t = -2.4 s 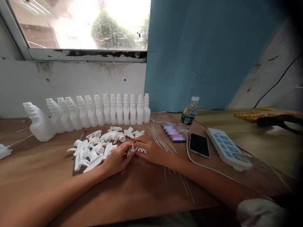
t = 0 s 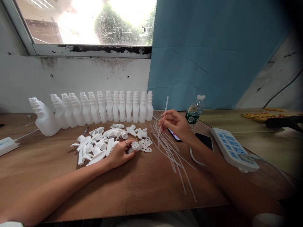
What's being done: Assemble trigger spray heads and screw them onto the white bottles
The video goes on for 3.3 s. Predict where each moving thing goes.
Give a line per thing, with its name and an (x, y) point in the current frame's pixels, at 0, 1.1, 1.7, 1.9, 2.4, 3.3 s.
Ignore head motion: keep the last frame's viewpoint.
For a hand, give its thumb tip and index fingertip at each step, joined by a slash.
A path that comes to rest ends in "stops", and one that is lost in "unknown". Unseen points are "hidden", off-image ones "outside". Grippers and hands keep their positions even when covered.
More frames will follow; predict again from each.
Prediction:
thin white dip tube: (165, 113) (148, 114) (146, 114) (145, 115) (144, 117) (140, 121)
right hand: (198, 119)/(200, 117) (177, 126)/(177, 127) (178, 127)/(177, 128) (178, 128)/(178, 129) (173, 139)/(173, 141) (170, 140)/(170, 142)

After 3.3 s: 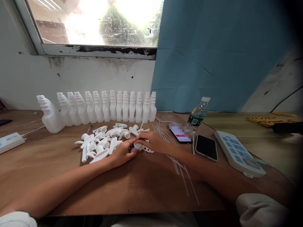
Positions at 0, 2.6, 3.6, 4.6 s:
white trigger spray head: (137, 146) (172, 112) (144, 102) (145, 103)
white plastic bottle: (52, 117) (102, 113) (147, 136) (150, 137)
left hand: (175, 149)/(178, 141) (131, 118)/(134, 112) (173, 145)/(180, 130) (177, 100)/(176, 100)
right hand: (173, 139)/(174, 141) (210, 115)/(211, 112) (189, 99)/(175, 108) (179, 114)/(176, 109)

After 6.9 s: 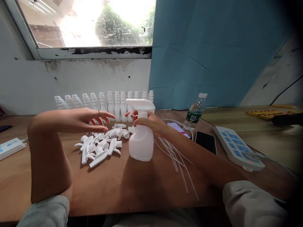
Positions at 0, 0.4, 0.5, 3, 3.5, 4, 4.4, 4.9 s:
white trigger spray head: (141, 105) (142, 107) (142, 107) hidden hidden outside stops
white plastic bottle: (142, 142) (142, 143) (142, 144) hidden hidden (17, 133) stops
left hand: (142, 129)/(150, 118) (160, 112)/(168, 100) (165, 110)/(172, 100) unknown
right hand: (171, 123)/(171, 119) (171, 126)/(168, 121) (171, 127)/(170, 123) (195, 134)/(189, 126) (194, 135)/(189, 133) (190, 141)/(185, 139) (189, 143)/(185, 142) (189, 143)/(181, 140)

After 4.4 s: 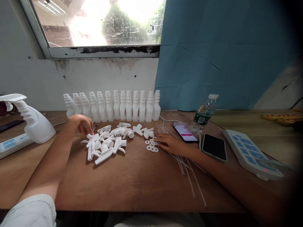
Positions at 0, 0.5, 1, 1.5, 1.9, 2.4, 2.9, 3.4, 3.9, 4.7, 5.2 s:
white trigger spray head: (91, 144) (91, 144) (91, 144) (88, 143) (88, 134) (103, 119) (123, 128) (143, 147) (144, 150) (144, 157) (143, 158)
small white ring washer: hidden hidden hidden hidden hidden hidden hidden (157, 142) (155, 139) (147, 152) hidden
left hand: (129, 136)/(127, 133) (126, 138)/(129, 134) (123, 138)/(127, 134) (122, 139)/(126, 134) (125, 133)/(126, 130) (142, 119)/(144, 114) (164, 128)/(163, 123) (181, 148)/(183, 142) (179, 155)/(184, 143) (183, 166)/(181, 148) (182, 164)/(183, 154)
right hand: (194, 143)/(189, 142) (194, 144)/(186, 141) (194, 144)/(189, 143) (194, 143)/(191, 143) (194, 143)/(191, 142) (194, 143)/(190, 142) (195, 142)/(191, 143) (197, 139)/(193, 140) (193, 139)/(192, 140) (189, 154)/(184, 155) (187, 161)/(183, 155)

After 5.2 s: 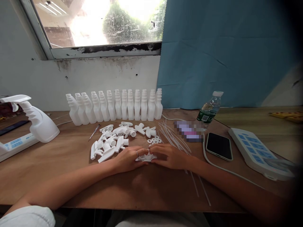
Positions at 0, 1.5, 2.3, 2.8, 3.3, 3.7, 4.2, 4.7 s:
white trigger spray head: (146, 157) (150, 158) (153, 157) (153, 157) (154, 158) (154, 158) (153, 158) (150, 157)
thin white dip tube: hidden hidden hidden hidden (172, 116) (174, 127) (173, 130) (170, 139)
right hand: (189, 160)/(185, 154) (190, 155)/(185, 160) (216, 139)/(220, 142) (223, 144)/(227, 146) (198, 132)/(201, 132) (186, 145)/(188, 146) (187, 147)/(187, 149) (186, 148)/(188, 154)

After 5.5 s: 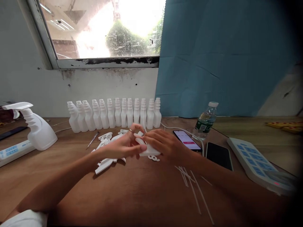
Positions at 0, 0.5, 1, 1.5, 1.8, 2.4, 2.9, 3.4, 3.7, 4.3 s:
white trigger spray head: (149, 148) (184, 100) (189, 91) (202, 87) (204, 86) (206, 86) (174, 104) (163, 112) (156, 115) (148, 116)
thin white dip tube: (163, 131) (158, 117) (155, 109) (158, 103) (158, 103) (159, 105) (161, 118) hidden hidden hidden
white plastic bottle: (74, 118) (74, 116) (70, 115) (106, 127) (104, 127) (105, 128) (127, 144) (147, 152) (148, 153) (145, 155)
left hand: (182, 140)/(179, 130) (115, 114)/(109, 112) (113, 112)/(107, 113) (137, 129)/(145, 121) (136, 129)/(144, 122) (137, 130)/(145, 123) (155, 145)/(168, 135) (175, 156)/(182, 144) (178, 148)/(184, 134) (184, 114)/(181, 113)
right hand: (188, 147)/(177, 139) (211, 105)/(212, 101) (218, 96)/(216, 94) (233, 89)/(227, 88) (235, 89)/(229, 87) (238, 88)/(233, 87) (206, 111)/(202, 105) (195, 122)/(192, 116) (190, 127)/(185, 127) (185, 129)/(181, 122)

